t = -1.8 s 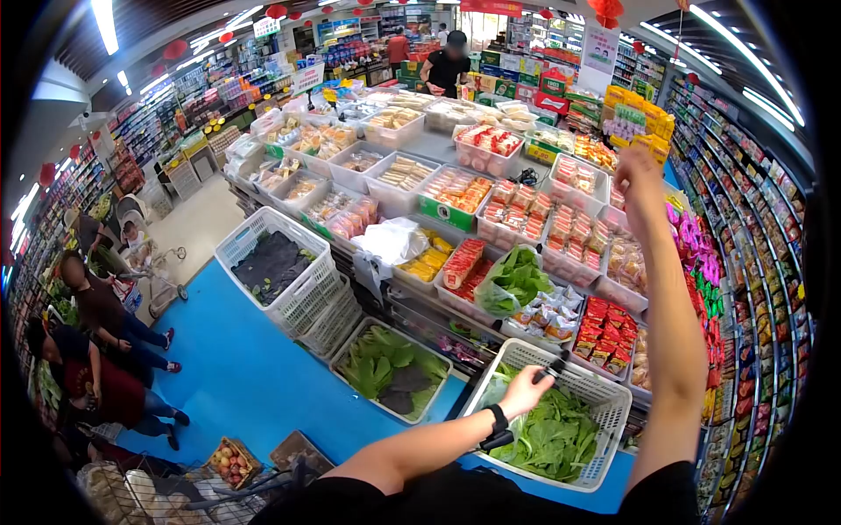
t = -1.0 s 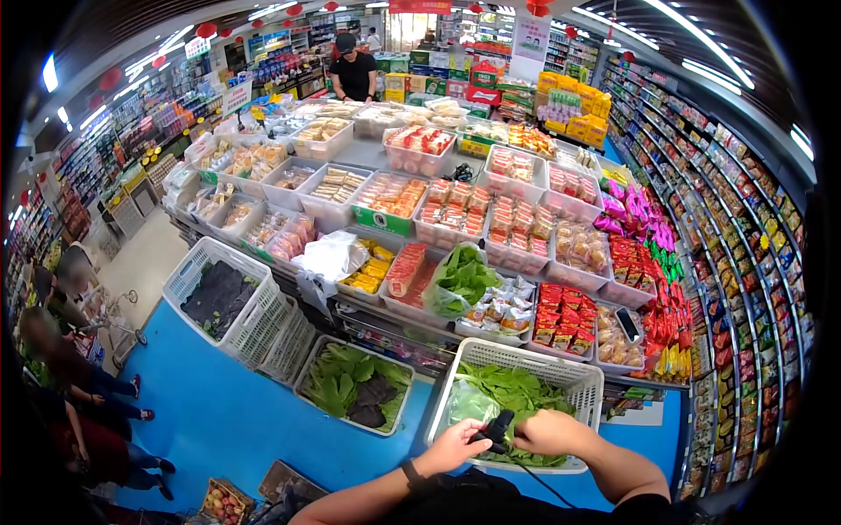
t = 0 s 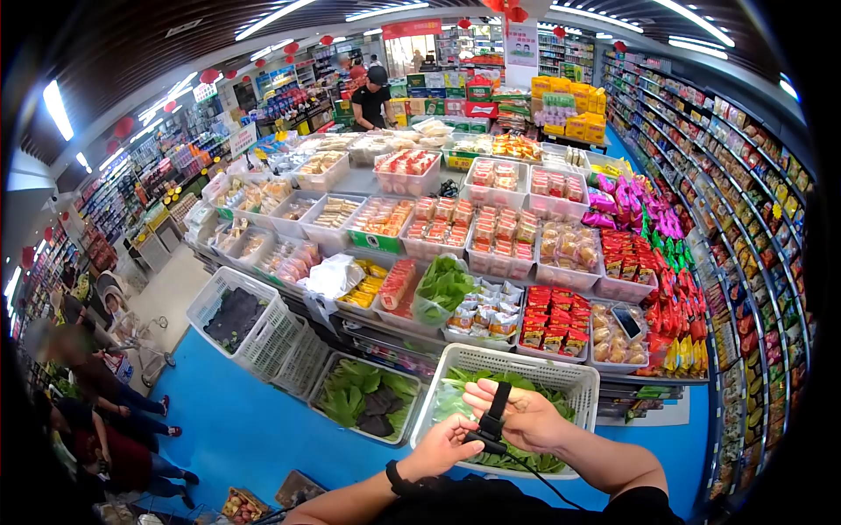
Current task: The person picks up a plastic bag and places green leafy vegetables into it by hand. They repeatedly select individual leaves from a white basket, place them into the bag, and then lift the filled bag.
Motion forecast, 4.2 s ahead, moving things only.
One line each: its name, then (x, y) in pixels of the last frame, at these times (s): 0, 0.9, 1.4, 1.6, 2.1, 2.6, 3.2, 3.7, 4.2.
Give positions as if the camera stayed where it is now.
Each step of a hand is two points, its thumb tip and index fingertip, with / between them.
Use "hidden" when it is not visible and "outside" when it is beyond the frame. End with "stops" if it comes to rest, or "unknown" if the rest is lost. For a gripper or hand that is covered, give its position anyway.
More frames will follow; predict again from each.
left hand: (477, 445)/(478, 428) (545, 420)/(538, 404) (569, 410)/(568, 389) (572, 408)/(573, 387) (542, 426)/(541, 407) (488, 448)/(488, 433) (480, 464)/(487, 461) (485, 444)/(490, 440) (504, 372)/(507, 375)
right hand: (493, 415)/(477, 381) (540, 370)/(554, 313) (536, 323)/(528, 297) (531, 325)/(522, 321) (501, 358)/(499, 352) (476, 364)/(473, 362) (441, 403)/(431, 403) (410, 425)/(411, 418) (476, 440)/(476, 433)

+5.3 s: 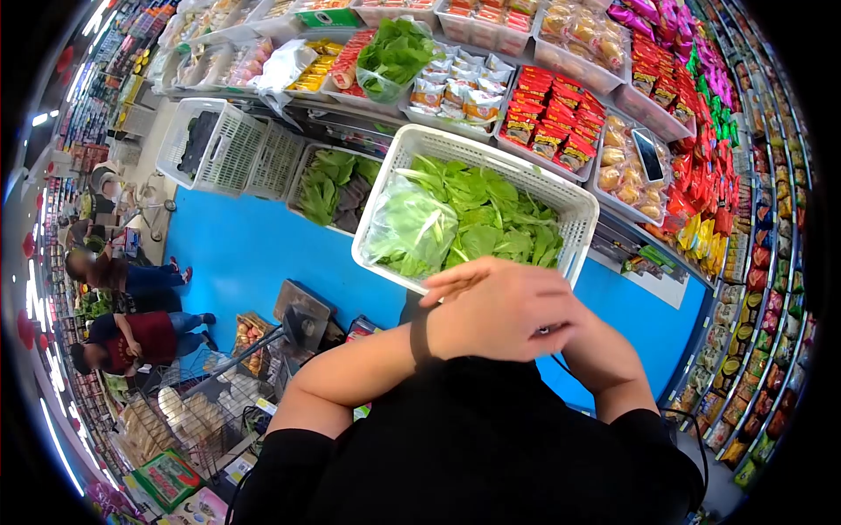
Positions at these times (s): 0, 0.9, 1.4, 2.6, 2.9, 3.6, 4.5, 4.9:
left hand: (571, 332)/(578, 323) (596, 417)/(600, 414) (544, 276)/(555, 261) (535, 237)/(532, 224) (545, 258)/(532, 231) (532, 257)/(514, 253) (381, 267)/(372, 253) (385, 239)/(387, 246)
right hand: (435, 285)/(414, 272) (422, 345)/(413, 339) (484, 256)/(473, 246) (476, 209)/(482, 206) (474, 169)/(474, 163) (503, 111)/(506, 103) (440, 277)/(455, 268) (432, 274)/(445, 268)

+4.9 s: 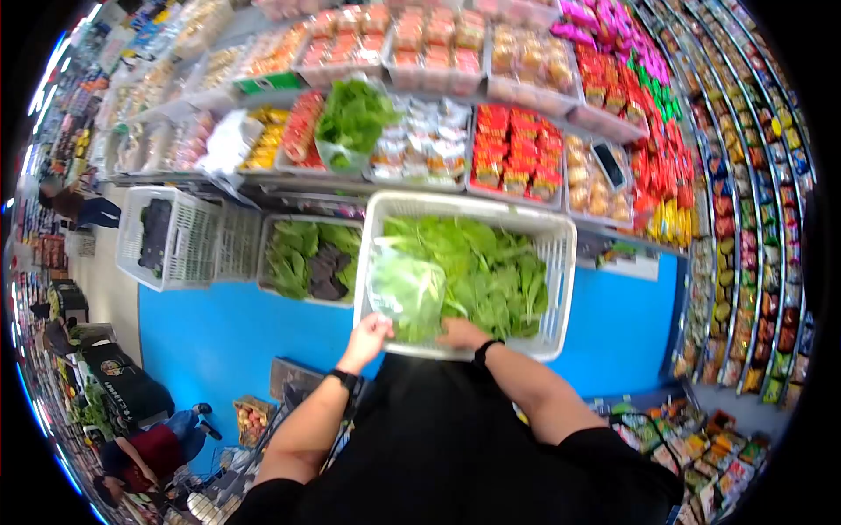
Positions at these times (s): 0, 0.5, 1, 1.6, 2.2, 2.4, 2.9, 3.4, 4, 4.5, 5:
clear plastic bag of greens: (406, 291) (405, 292) (403, 285) (423, 274) (450, 323) (449, 322) (432, 316) (397, 296) (371, 290) (382, 296) (372, 305)
pale green bok choy stalk: hidden hidden hidden hidden (413, 268) (413, 268) (413, 268) (401, 263) (434, 256) (473, 253) (410, 252)
left hand: (388, 318)/(391, 324) (385, 320)/(383, 322) (391, 275)/(395, 274) (403, 272)/(419, 262) (394, 326)/(393, 314) (383, 328)/(382, 319) (376, 344)/(370, 333) (381, 353)/(376, 345) (378, 333)/(374, 323) stops
right hand: (435, 334)/(444, 323) (437, 330)/(440, 328) (441, 299)/(446, 302) (456, 306)/(459, 308) (462, 330)/(464, 321) (461, 334)/(463, 320) (459, 293)/(460, 291) (424, 282)/(426, 268) (453, 269)/(459, 266) (499, 266)/(496, 268) (467, 269)/(452, 265)

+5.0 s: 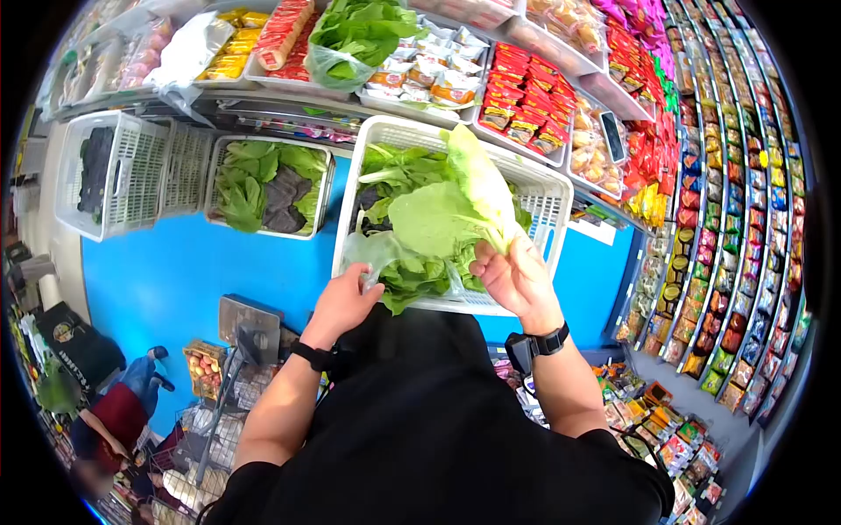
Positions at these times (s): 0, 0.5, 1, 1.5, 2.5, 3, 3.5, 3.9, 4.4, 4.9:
clear plastic bag of greens: (401, 268) (394, 268) (395, 268) (396, 271) (399, 268) (405, 259) (411, 255) (413, 258) (406, 256) (429, 259)
pale green bok choy stalk: (463, 205) (471, 252) (443, 275) (433, 291) (418, 287) hidden hidden hidden hidden hidden
left hand: (378, 285)/(366, 268) (361, 271)/(350, 256) (396, 292)/(390, 289) (385, 269)/(387, 267) (370, 234)/(361, 237) (385, 237)/(381, 244) (387, 235)/(388, 237) (386, 239)/(388, 244) (387, 231)/(391, 238) (413, 271)/(406, 277)
right hand: (517, 232)/(498, 224) (489, 225)/(495, 219) (458, 231)/(449, 229) (421, 283)/(415, 270) (422, 271)/(418, 262) (429, 268)/(423, 244) (447, 240)/(447, 236) (439, 255)/(434, 240) (412, 255)/(411, 240) (462, 256)/(461, 246)

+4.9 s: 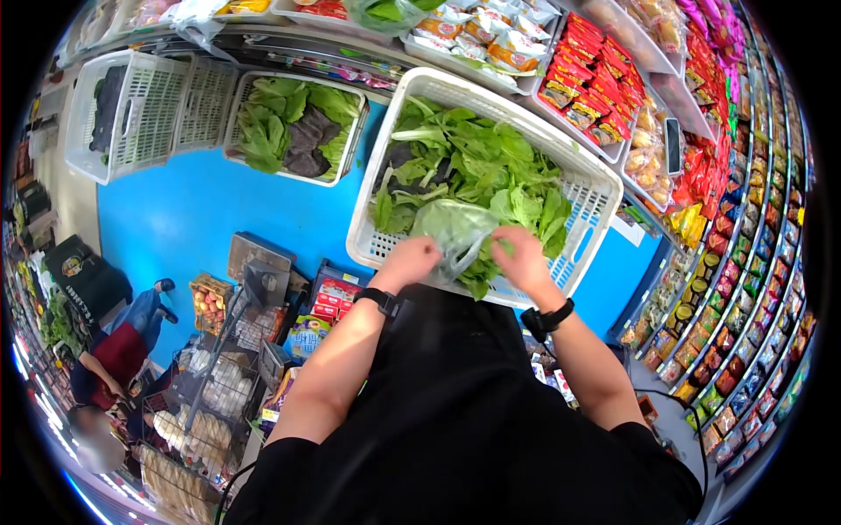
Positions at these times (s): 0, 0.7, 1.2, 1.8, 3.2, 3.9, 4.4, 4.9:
clear plastic bag of greens: (457, 239) (468, 237) (488, 248) (491, 256) (489, 259) (493, 263) (493, 259) (506, 263)
left hand: (437, 248)/(429, 252) (433, 230)/(430, 216) (461, 261)/(461, 211) (447, 292)/(432, 295) (497, 216)/(479, 221) (515, 214)/(489, 208) (497, 230)/(482, 229) (497, 265)/(486, 247)
right hand: (494, 244)/(496, 232) (498, 256)/(506, 236) (522, 258)/(521, 254) (528, 301)/(530, 296) (518, 255)/(514, 246) (519, 267)/(519, 253) (521, 265)/(519, 252) (533, 248)/(519, 248)

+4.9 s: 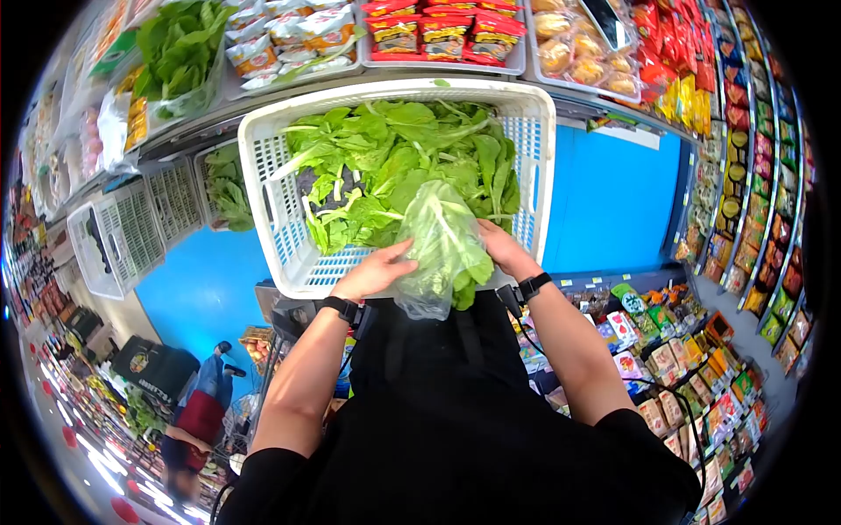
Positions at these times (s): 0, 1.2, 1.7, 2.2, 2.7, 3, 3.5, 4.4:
clear plastic bag of greens: (440, 247) (418, 249) (410, 237) (410, 236) (412, 229) (412, 230) (419, 231) (399, 238)
left hand: (414, 258)/(409, 239) (427, 299)/(411, 281) (393, 267)/(393, 262) (399, 276)/(401, 274) (412, 266)/(413, 262) (411, 266)/(414, 262) (399, 273)/(401, 268) (363, 240)/(358, 234)
right hand: (470, 217)/(463, 219) (438, 213)/(449, 188) (400, 267)/(391, 240) (395, 227)/(410, 205) (413, 214)/(417, 197) (404, 212)/(412, 199) (408, 218)/(412, 205) (392, 249)/(380, 227)

